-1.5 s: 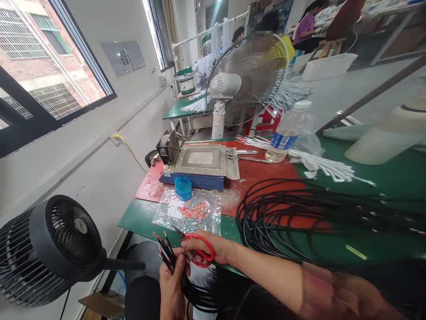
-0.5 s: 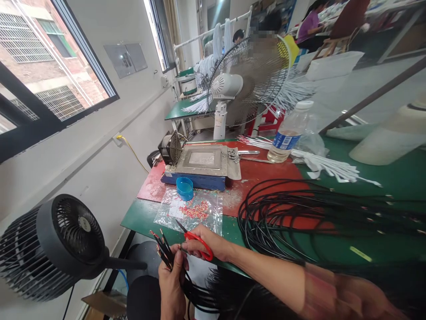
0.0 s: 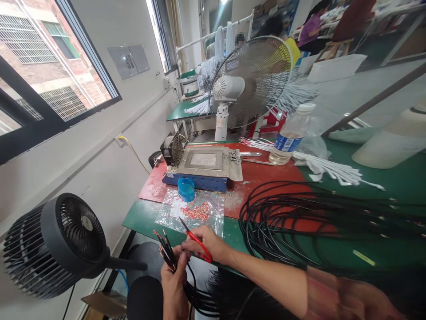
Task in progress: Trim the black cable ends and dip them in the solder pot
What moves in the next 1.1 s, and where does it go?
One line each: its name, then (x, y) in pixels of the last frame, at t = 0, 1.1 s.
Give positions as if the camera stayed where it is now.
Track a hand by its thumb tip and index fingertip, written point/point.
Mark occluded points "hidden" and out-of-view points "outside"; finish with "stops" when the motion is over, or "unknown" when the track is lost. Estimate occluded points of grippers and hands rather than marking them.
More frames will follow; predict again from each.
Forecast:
red-handled scissors: (196, 241) (201, 180)
bundle of black cables: (174, 265) (151, 270)
single black cable: (192, 274) (209, 245)
left hand: (185, 252)/(182, 246) (152, 248)/(162, 246)
right hand: (183, 244)/(191, 253) (190, 181)/(195, 184)

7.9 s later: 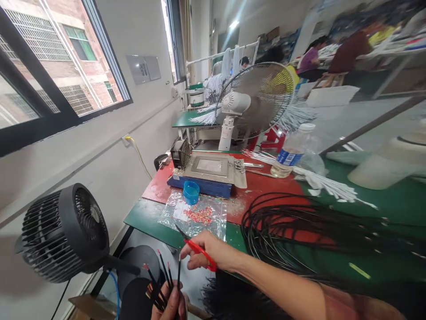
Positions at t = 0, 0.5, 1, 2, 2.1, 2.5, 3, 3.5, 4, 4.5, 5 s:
red-handled scissors: (196, 247) (198, 238) (198, 242) (201, 247) (202, 244) (201, 236) (203, 244) (201, 243) (202, 243) (205, 251) (206, 253)
bundle of black cables: hidden (160, 288) (164, 265) (168, 245) (167, 244) (177, 257) (179, 260) (179, 258) (177, 259) (177, 262) (178, 264)
single black cable: hidden (174, 255) (181, 250) hidden hidden hidden hidden hidden hidden hidden hidden
right hand: (184, 266)/(182, 260) (187, 251)/(193, 249) (186, 245)/(192, 250) (188, 248)/(205, 250) (189, 246)/(205, 250) (192, 233)/(198, 248) (191, 239)/(200, 257) (190, 240)/(196, 258) (191, 236)/(199, 256) (190, 248)/(203, 261) (192, 254)/(202, 265)

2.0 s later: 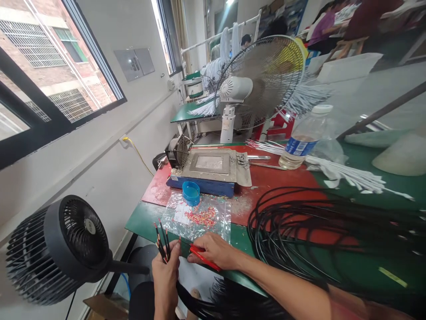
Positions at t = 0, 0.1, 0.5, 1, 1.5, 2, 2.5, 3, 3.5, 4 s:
red-handled scissors: (202, 257) (202, 254) (201, 247) (202, 256) (201, 255) (202, 254) (205, 263) (206, 266) (206, 266) (201, 253)
bundle of black cables: (166, 257) (165, 256) (176, 270) (178, 274) (177, 271) (176, 272) (177, 274) (178, 277) (179, 279) (175, 272)
left hand: (178, 244)/(178, 242) (179, 244)/(179, 241) (189, 258)/(191, 256) (189, 263)/(193, 263) (187, 259)/(192, 271) (186, 260)/(187, 273) (189, 268)/(190, 274) (190, 272)/(191, 278) (193, 276)/(192, 281) (185, 257)/(189, 273)
right hand: (188, 259)/(207, 260) (188, 257)/(207, 259) (189, 244)/(198, 260) (188, 252)/(200, 270) (188, 253)/(196, 272) (189, 248)/(199, 269) (189, 260)/(203, 275) (190, 268)/(203, 279) (191, 270)/(204, 280) (188, 247)/(198, 265)

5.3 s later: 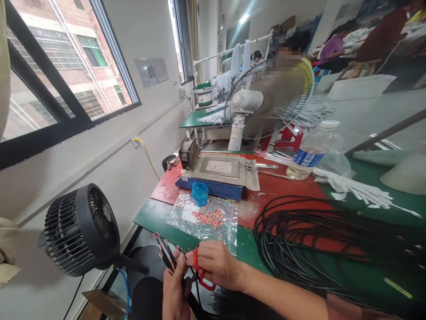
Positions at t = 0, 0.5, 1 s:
red-handled scissors: (198, 268) (195, 257) (194, 258)
right hand: (196, 264)/(192, 265) (189, 257)/(191, 260) (190, 257)/(191, 260)

